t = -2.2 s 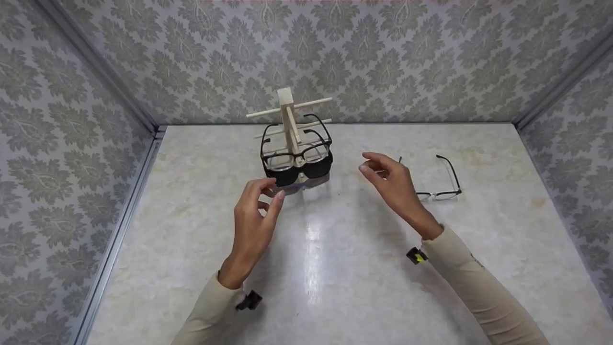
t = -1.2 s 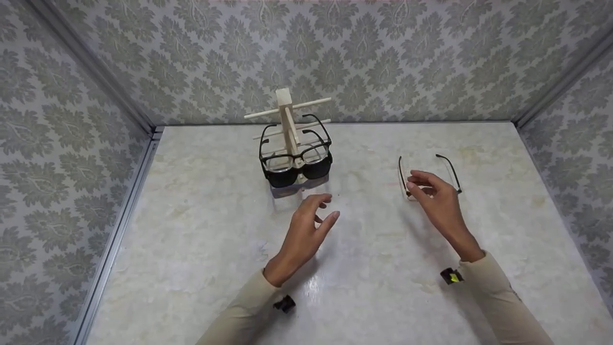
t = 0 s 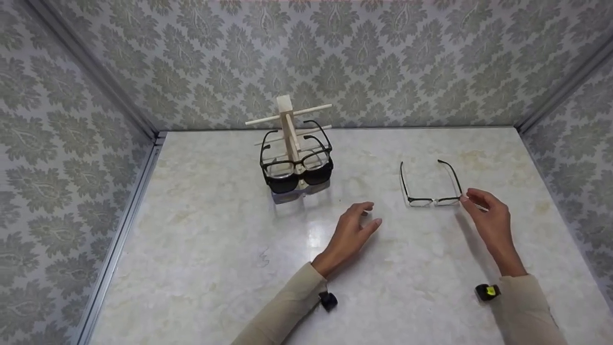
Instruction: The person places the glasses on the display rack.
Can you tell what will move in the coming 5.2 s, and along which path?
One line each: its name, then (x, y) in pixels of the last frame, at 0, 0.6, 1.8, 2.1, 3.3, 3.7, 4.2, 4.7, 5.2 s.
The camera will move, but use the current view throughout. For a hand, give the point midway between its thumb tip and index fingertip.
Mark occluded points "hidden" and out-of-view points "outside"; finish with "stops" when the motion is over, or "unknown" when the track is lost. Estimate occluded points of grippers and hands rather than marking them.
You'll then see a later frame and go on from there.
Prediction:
thin black half-rim glasses: (435, 200) (435, 200) (433, 200) (427, 202) (411, 193) (403, 192) (396, 187) (395, 178) (389, 166)
left hand: (371, 209) (387, 202) (406, 193) (403, 193) (382, 180) (374, 179) (366, 174) (362, 161) (354, 146)
right hand: (458, 191) (454, 189) (450, 190) (446, 192) (433, 184) (426, 182) (421, 178) (422, 166) (420, 154)

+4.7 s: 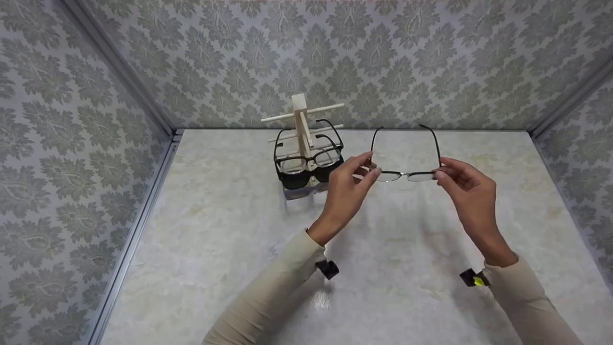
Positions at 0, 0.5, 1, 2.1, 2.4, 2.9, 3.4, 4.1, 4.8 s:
thin black half-rim glasses: (404, 174) (400, 162) (392, 150) (361, 136) (347, 133) (325, 132) (312, 135) (308, 138) (309, 140)
left hand: (372, 159) (365, 144) (355, 133) (320, 120) (306, 119) (284, 119) (270, 122) (268, 128) (270, 131)
right hand: (431, 165) (430, 152) (423, 140) (392, 123) (378, 121) (358, 120) (343, 120) (335, 124) (335, 125)

